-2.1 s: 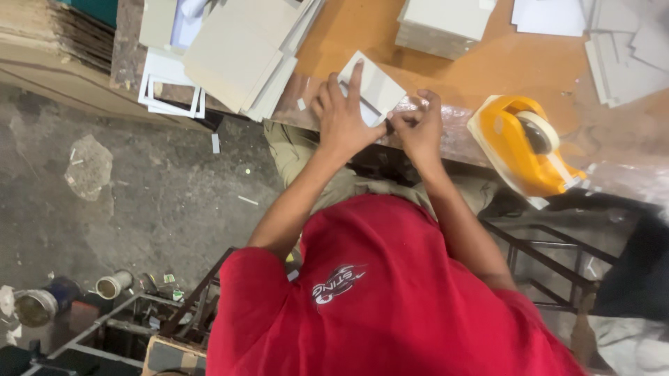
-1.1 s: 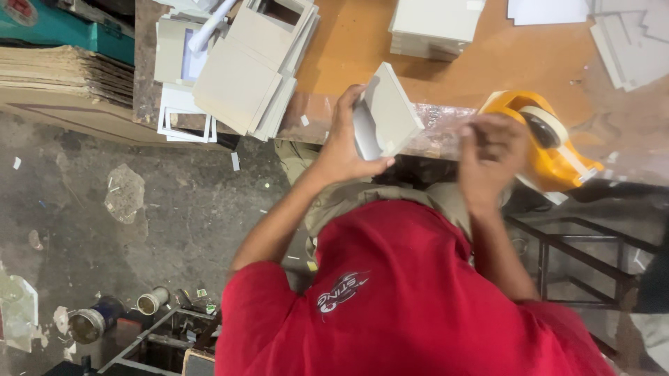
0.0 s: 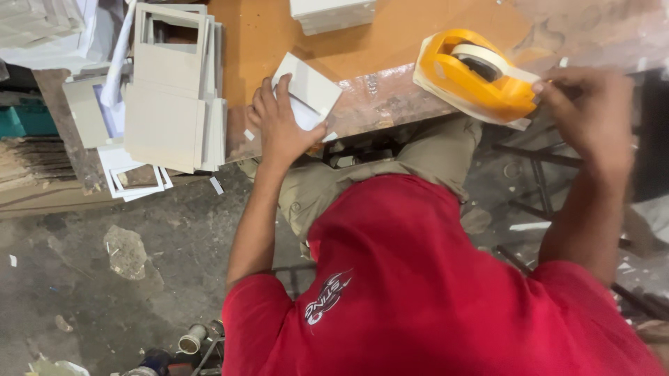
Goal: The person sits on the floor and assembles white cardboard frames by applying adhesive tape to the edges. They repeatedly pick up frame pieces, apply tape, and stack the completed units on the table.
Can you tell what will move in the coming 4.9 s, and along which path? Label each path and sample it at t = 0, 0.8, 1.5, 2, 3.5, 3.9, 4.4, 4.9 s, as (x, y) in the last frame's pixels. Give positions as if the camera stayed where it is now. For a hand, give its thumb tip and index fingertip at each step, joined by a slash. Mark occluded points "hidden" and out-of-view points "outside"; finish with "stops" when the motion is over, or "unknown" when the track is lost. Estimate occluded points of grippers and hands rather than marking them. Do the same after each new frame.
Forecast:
folded white cardboard window frame: (306, 92) (305, 95) (306, 93) (305, 67) (306, 86) (306, 85) (306, 84) (305, 98)
left hand: (323, 127)/(286, 77) (321, 126)/(287, 79) (287, 131)/(309, 87) (332, 92)/(280, 42) (341, 115)/(295, 68) (338, 116)/(292, 68) (336, 113)/(277, 68) (333, 119)/(271, 89)
right hand: (537, 91)/(546, 83) (552, 96)/(574, 88) (622, 93)/(626, 86) (442, 116)/(466, 93) (333, 96)/(336, 78) (331, 97)/(338, 68) (337, 95)/(349, 72) (340, 110)/(340, 93)

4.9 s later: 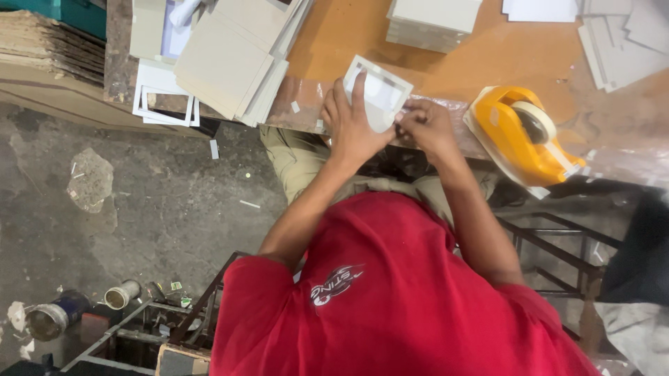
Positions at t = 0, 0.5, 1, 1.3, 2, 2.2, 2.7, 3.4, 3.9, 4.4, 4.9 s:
folded white cardboard window frame: (376, 93) (387, 112) (419, 135) (390, 119) (401, 113) (404, 115) (408, 125) (413, 128) (420, 125) (428, 120) (430, 122)
left hand: (395, 122)/(360, 70) (400, 145)/(380, 122) (413, 166)/(356, 116) (367, 131)/(360, 111) (376, 128)/(370, 110) (381, 129)/(374, 110) (385, 135)/(379, 117) (390, 137)/(385, 119) (398, 136)/(391, 119) (406, 137)/(398, 117) (414, 145)/(403, 120)
right hand: (399, 117)/(403, 103) (413, 143)/(415, 127) (442, 149)/(440, 142) (488, 129)/(492, 119) (575, 163)/(578, 162) (582, 167)/(588, 165) (597, 172)/(617, 172) (592, 178)/(608, 175) (588, 206)/(598, 206) (457, 180)/(491, 149) (445, 168)/(471, 148)

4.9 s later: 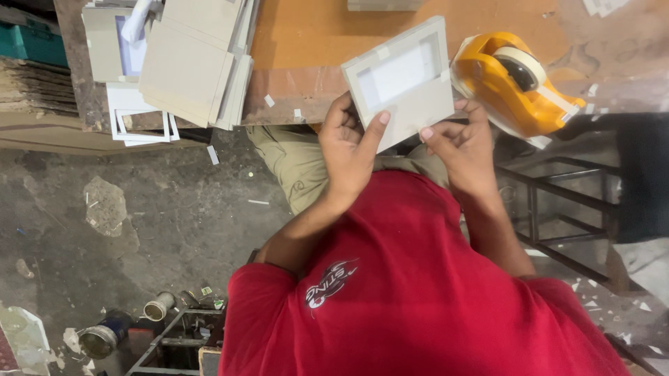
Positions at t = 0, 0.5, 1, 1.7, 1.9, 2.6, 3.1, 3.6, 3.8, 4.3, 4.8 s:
folded white cardboard window frame: (400, 86) (409, 87) (416, 103) (400, 94) (348, 63) outside outside outside outside outside outside
left hand: (384, 115)/(368, 90) (383, 124)/(366, 101) (385, 130)/(369, 104) (380, 132)/(358, 117) (340, 103)/(322, 92) outside outside outside outside outside (232, 45)/(205, 10)
right hand: (426, 131)/(452, 104) (415, 140)/(413, 125) (427, 159)/(432, 137) (434, 122)/(444, 102) (471, 104)/(480, 90) (565, 92)/(563, 91) (578, 98)/(575, 95) (570, 91)/(568, 88) (575, 93)/(570, 92) (575, 99)/(569, 95) (577, 119)/(585, 113)

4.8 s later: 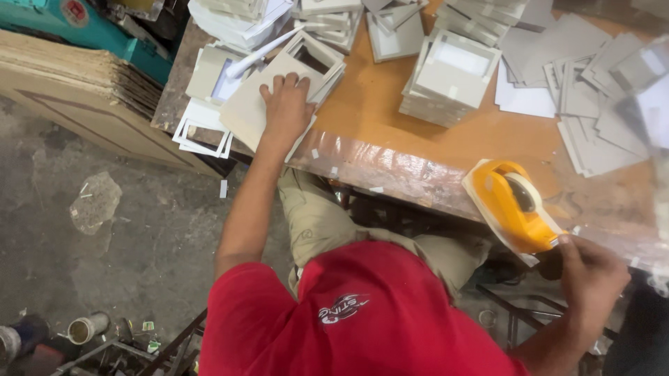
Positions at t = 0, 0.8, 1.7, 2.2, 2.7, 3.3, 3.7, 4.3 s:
bunch of flat cardboard window blanks: (277, 96) (269, 95) (262, 61) (270, 148) (365, 144) (379, 175) (382, 174) (383, 169)
left hand: (315, 108)/(308, 81) (301, 44)/(297, 36) (197, 66)/(202, 52) (247, 97)/(282, 78) (325, 113)/(334, 118) (296, 130)/(260, 72) (290, 127)/(264, 72) (245, 90)/(237, 56)
right hand: (565, 242)/(570, 239) (569, 255)/(579, 248) (555, 244)/(551, 238) (550, 248)/(555, 241) (580, 248)/(619, 248) (388, 193)/(385, 183) (388, 189)/(386, 180) (389, 182)/(385, 174)

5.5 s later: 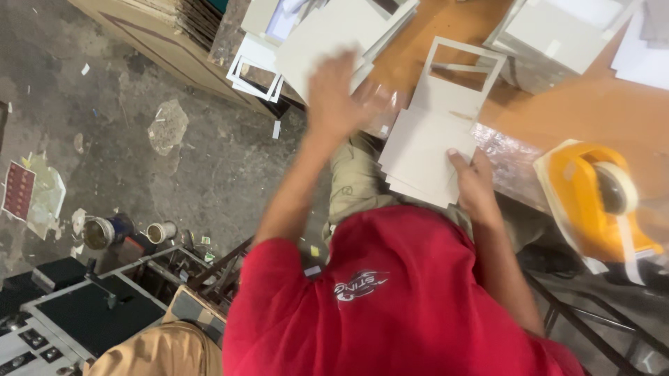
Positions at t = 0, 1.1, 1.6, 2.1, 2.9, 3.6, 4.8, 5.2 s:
bunch of flat cardboard window blanks: (441, 123) (435, 129) (454, 140) (513, 151) (472, 147) (457, 154) stops
single flat white cardboard window blank: hidden (296, 60) (356, 97) (416, 90) (462, 74) stops
left hand: (392, 100)/(353, 43) (256, 58)/(321, 37) (340, 108)/(368, 101) (438, 133)/(411, 94) (419, 164)/(421, 137) (410, 139)/(411, 160) (411, 148)/(421, 136) (409, 148)/(430, 142)
right hand: (452, 152)/(448, 143) (450, 160)/(446, 146) (461, 198)/(476, 170) (509, 210)/(531, 179) (475, 191)/(512, 158) (499, 168)/(480, 165) (465, 172)/(492, 141) (453, 179)/(497, 132)

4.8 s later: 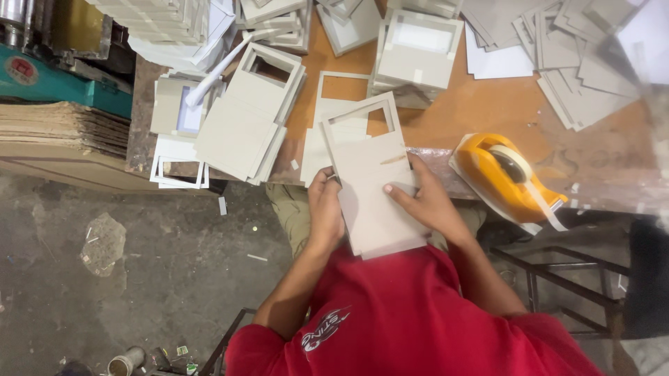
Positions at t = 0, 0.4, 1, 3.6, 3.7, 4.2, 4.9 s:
single flat white cardboard window blank: (332, 113) (332, 113) (332, 113) (332, 113) (332, 113) (353, 180) (353, 222)
right hand: (386, 188)/(397, 154) (378, 198)/(395, 147) (379, 208)/(394, 162) (396, 165)/(403, 174) (397, 164)/(403, 173) (399, 172)/(405, 177) (397, 186)/(406, 190)

